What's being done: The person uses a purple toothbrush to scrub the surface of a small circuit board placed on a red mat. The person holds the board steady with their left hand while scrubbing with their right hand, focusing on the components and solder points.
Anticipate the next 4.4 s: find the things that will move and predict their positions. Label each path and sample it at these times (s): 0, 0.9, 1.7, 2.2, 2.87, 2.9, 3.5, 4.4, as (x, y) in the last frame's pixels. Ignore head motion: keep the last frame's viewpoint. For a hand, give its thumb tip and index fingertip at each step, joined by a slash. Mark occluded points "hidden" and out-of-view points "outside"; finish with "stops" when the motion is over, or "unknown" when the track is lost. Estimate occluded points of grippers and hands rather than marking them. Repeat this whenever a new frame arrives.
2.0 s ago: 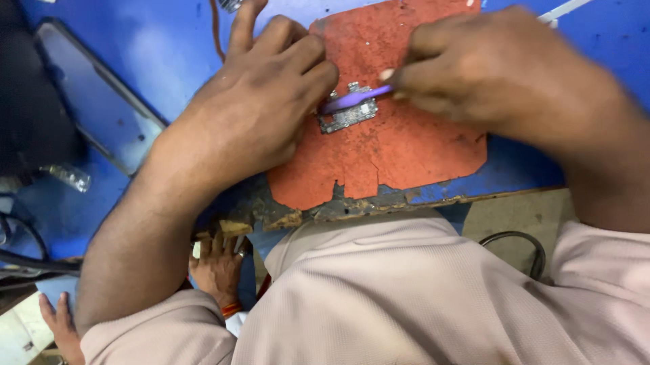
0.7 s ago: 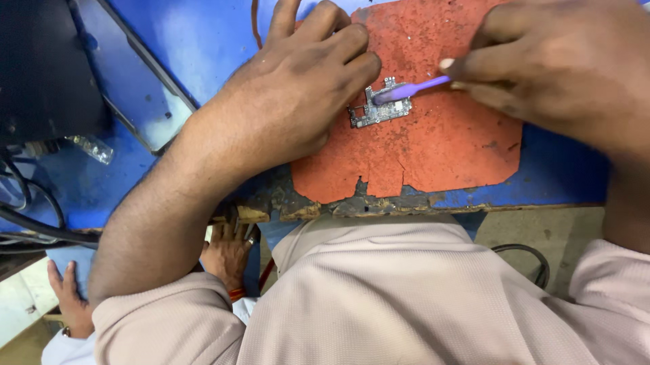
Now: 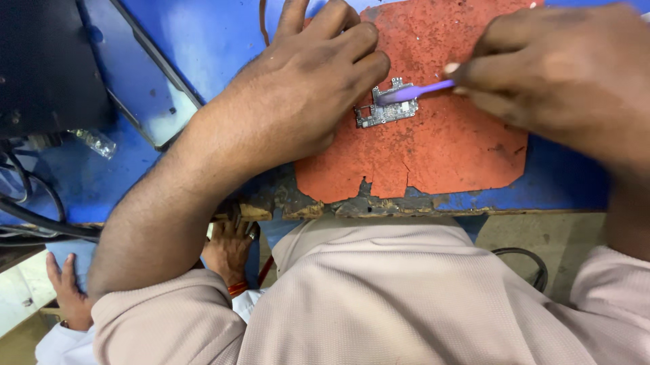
purple toothbrush: (422, 89) (472, 47) (450, 69) (408, 105) (404, 105) (404, 104) (408, 89) (409, 92)
small circuit board: (389, 105) (387, 105) (386, 114) stops
left hand: (336, 93)/(355, 74) (360, 141)/(362, 64) (350, 135)/(364, 71) (355, 141)/(362, 77) (353, 131)/(363, 80) (352, 128)/(362, 81) (346, 127)/(367, 77) (345, 135)/(364, 81)
right hand: (462, 97)/(456, 81) (530, 39)/(503, 31) (528, 15)/(498, 25) (476, 55)/(462, 62) (464, 61)/(454, 66) (462, 62)/(452, 66) (450, 49)/(444, 47) (443, 70)/(450, 55)

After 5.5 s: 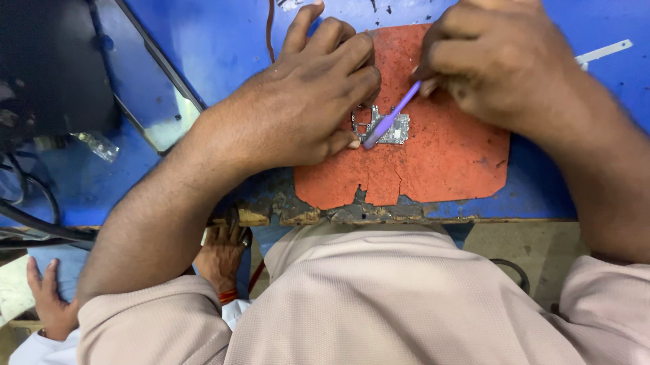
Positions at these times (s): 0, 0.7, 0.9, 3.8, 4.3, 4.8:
purple toothbrush: (396, 112) (399, 110) (413, 90) hidden (413, 127) (411, 119)
left hand: (343, 140)/(361, 97) (349, 129)/(366, 93) (344, 127)/(358, 94) (349, 131)/(360, 92) (349, 131)/(364, 93) (347, 136)/(365, 93)
right hand: (439, 78)/(434, 73) (445, 73)/(432, 71) (459, 65)/(434, 67) unknown

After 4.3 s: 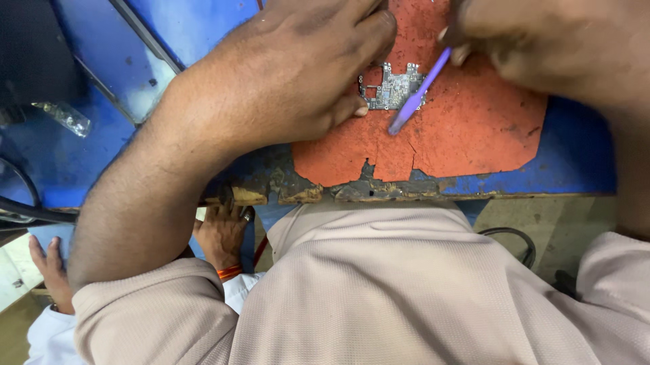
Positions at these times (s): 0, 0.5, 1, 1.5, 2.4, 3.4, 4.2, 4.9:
purple toothbrush: (424, 88) (422, 78) (421, 67) (418, 60) (430, 45) hidden (411, 75) (424, 68)

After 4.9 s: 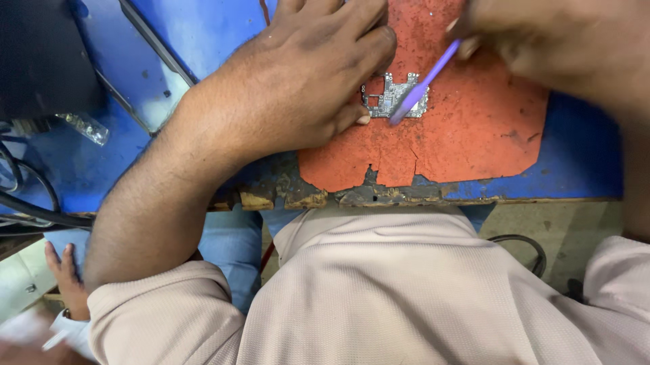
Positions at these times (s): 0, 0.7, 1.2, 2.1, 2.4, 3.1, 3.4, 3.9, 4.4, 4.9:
purple toothbrush: (427, 81) (429, 69) (444, 71) (435, 48) (408, 64) (407, 75) (423, 68) (396, 71) (412, 69) (405, 71)
left hand: (354, 103)/(375, 59) (350, 125)/(371, 73) (349, 119)/(368, 66) (354, 112)/(374, 59) (358, 116)/(370, 59) (352, 115)/(367, 53) (356, 109)/(372, 52) (355, 113)/(374, 47) (357, 114)/(368, 59) (355, 117)/(369, 50)
right hand: (486, 32)/(459, 31) (493, 27)/(474, 20) (486, 61)/(477, 39) (491, 47)/(482, 19) (476, 57)/(461, 42) (459, 77)/(449, 62) (478, 73)/(450, 62) (457, 84)/(440, 67) (465, 79)/(450, 60) (460, 77)/(443, 66)

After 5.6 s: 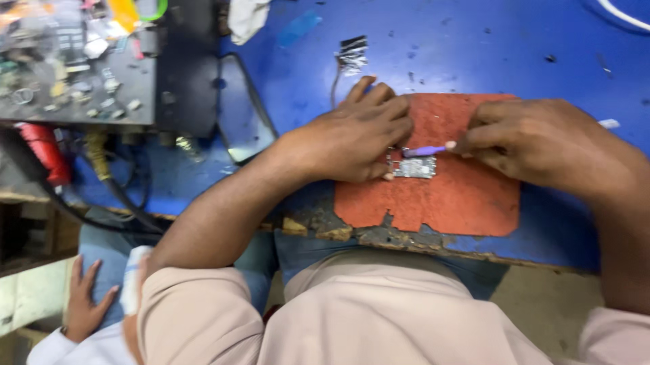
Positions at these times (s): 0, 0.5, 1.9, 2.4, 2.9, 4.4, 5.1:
purple toothbrush: (431, 150) (414, 151) (427, 154) (432, 158) (442, 161) (424, 166) (421, 173)
right hand: (465, 162)/(452, 150) (460, 165)/(445, 155) (468, 169)/(456, 153) (475, 170)/(464, 158) (476, 172)/(466, 160) (469, 178)/(462, 166) (469, 189)/(457, 174)

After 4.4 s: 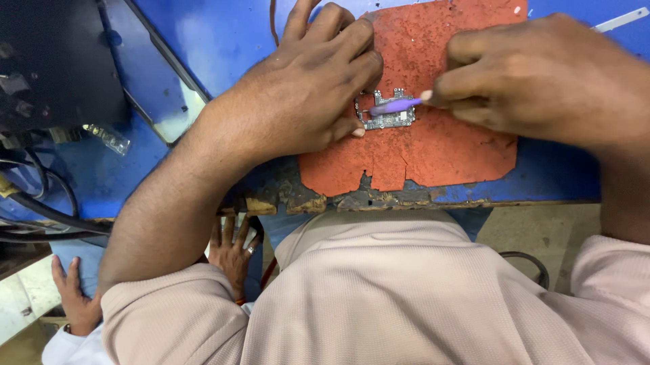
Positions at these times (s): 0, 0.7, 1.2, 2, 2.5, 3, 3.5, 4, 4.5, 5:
purple toothbrush: (404, 103) (401, 113) (412, 111) (393, 118) (409, 114) (416, 102) (401, 107) (419, 106) (400, 110) (423, 98)
left hand: (352, 126)/(363, 82) (349, 112)/(362, 74) (349, 104)/(364, 76) (351, 107)/(367, 74) (351, 105)/(367, 74) (349, 111)/(366, 82) (356, 104)/(365, 81) (353, 99)/(363, 80) (344, 102)/(360, 83) (338, 89)/(364, 70)
right hand: (461, 112)/(451, 97) (461, 126)/(446, 109) (457, 125)/(438, 106) (453, 127)/(430, 111) (462, 120)/(443, 108) (465, 108)/(447, 95) (457, 114)/(445, 104) (460, 113)/(458, 102) (457, 112)/(451, 103) (478, 95)/(452, 83)

